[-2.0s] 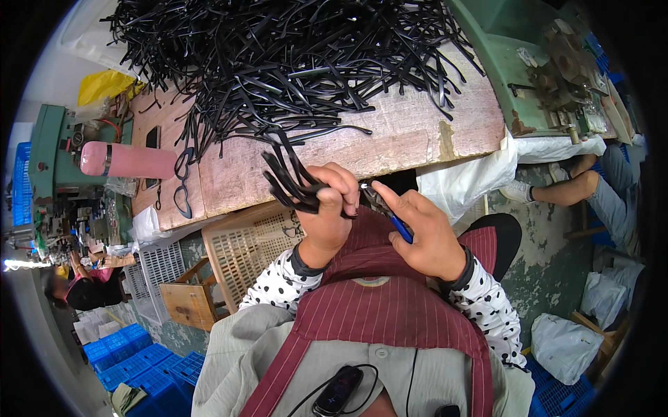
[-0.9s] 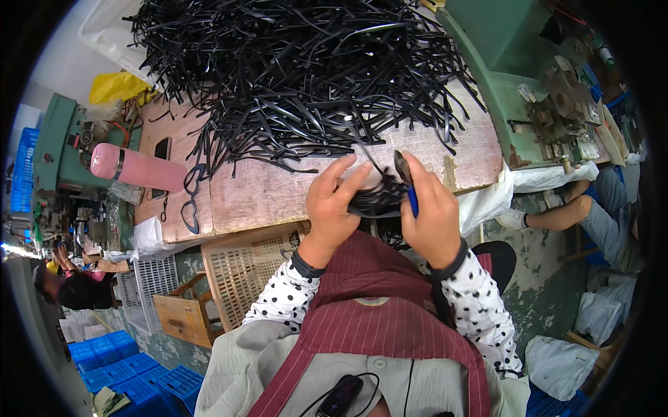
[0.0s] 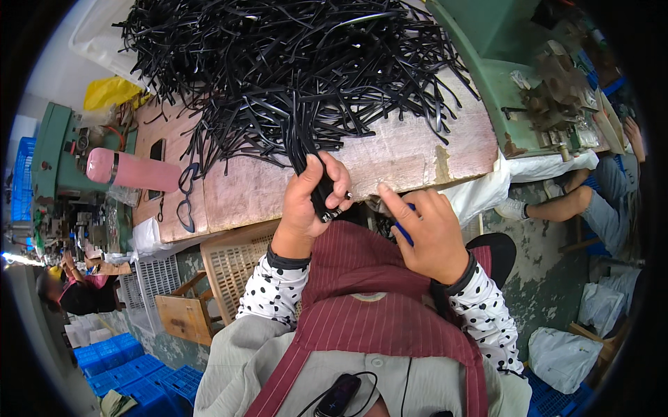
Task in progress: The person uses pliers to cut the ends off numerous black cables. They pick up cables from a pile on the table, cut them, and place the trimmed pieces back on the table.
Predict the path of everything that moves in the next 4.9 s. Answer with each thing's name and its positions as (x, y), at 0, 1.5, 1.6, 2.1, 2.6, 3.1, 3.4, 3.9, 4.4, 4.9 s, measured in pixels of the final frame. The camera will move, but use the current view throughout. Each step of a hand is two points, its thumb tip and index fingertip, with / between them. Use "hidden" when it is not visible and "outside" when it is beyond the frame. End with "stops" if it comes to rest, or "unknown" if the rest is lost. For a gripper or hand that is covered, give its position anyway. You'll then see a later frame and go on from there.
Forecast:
blue-handled cutting pliers: (390, 215) (382, 239) (381, 239) (395, 240) (453, 232) (446, 246) (453, 210) (453, 201) (412, 218) (413, 219)
bundle of black plastic strips: (310, 169) (306, 194) (306, 193) (336, 180) (406, 230) hidden hidden hidden hidden hidden
black plastic strip: hidden hidden hidden hidden hidden hidden hidden (380, 74) (362, 148) (364, 157)
left hand: (305, 151)/(331, 174) (316, 213)/(347, 203) (316, 210)/(347, 203) (327, 164)/(350, 184) (402, 240)/(400, 220) (387, 61)/(359, 59) (381, 98)/(376, 73) (385, 78)/(382, 76) (357, 125)/(378, 150) (349, 136)/(371, 158)
right hand: (402, 227)/(383, 186) (382, 264)/(379, 209) (380, 263)/(379, 207) (389, 263)/(393, 208) (442, 249)/(456, 205) (433, 260)/(443, 216) (439, 232)/(448, 192) (434, 236)/(452, 181) (425, 245)/(420, 196) (426, 246)/(422, 197)

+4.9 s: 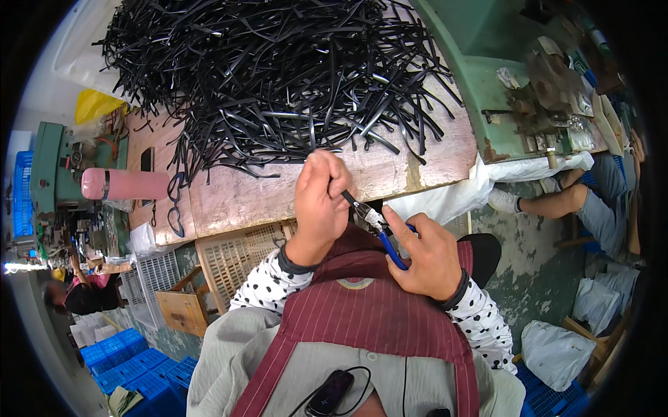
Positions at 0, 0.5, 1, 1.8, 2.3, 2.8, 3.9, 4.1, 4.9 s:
blue-handled cutting pliers: (380, 228) (382, 230) (390, 226) (404, 217) (387, 222) (388, 228) (384, 221) (383, 220) (475, 170)
black plastic strip: (326, 172) (314, 195) (303, 103) (305, 151) (333, 159) hidden (308, 203) (309, 198) hidden
black plastic strip: hidden hidden hidden (331, 158) (343, 153) (352, 153) (316, 193) (318, 189) hidden
left hand: (310, 152)/(333, 172) (320, 192)/(341, 192) (318, 108)/(327, 90) (324, 145)/(325, 151) (314, 114)/(340, 150) (351, 126)/(360, 169) (316, 202)/(342, 191) (316, 197)/(343, 189) (433, 245)/(443, 233)
right hand: (395, 254)/(387, 209) (384, 267)/(387, 211) (388, 262)/(396, 208) (390, 246)/(401, 201) (393, 255)/(398, 202) (402, 253)/(397, 210) (375, 268)/(394, 202) (378, 265)/(393, 202) (519, 188)/(463, 137)

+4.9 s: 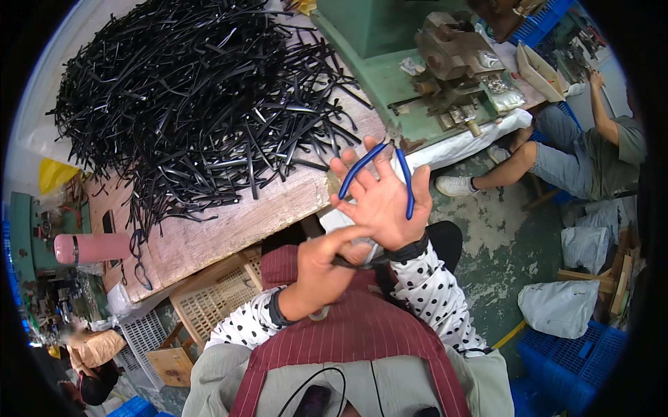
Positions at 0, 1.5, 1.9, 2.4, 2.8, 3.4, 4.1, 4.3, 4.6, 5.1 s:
blue-handled cutting pliers: (384, 164) (372, 227) (347, 229) (322, 243) (325, 245) (331, 249) (353, 236) (347, 234) (321, 245) (324, 243)
small bunch of black plastic strips: hidden (260, 144) (267, 194) (260, 203) (253, 217) (255, 222) (291, 149) (278, 181) (264, 195) (268, 197)
left hand: (364, 245)/(369, 232) (268, 141)/(257, 147) (276, 190)/(282, 190) (258, 185)/(276, 209) (251, 196)/(272, 215) (255, 203)/(275, 214) (301, 145)/(303, 138) (278, 166)/(297, 168) (255, 177)/(276, 190) (261, 177)/(281, 193)
right hand: (434, 166)/(366, 137) (355, 246)/(356, 225) (335, 254)/(334, 200) (344, 253)/(307, 234) (349, 254)/(311, 231) (338, 263)/(319, 223) (353, 258)/(342, 214) (349, 252)/(334, 212) (342, 255)/(308, 232) (350, 251)/(310, 230)

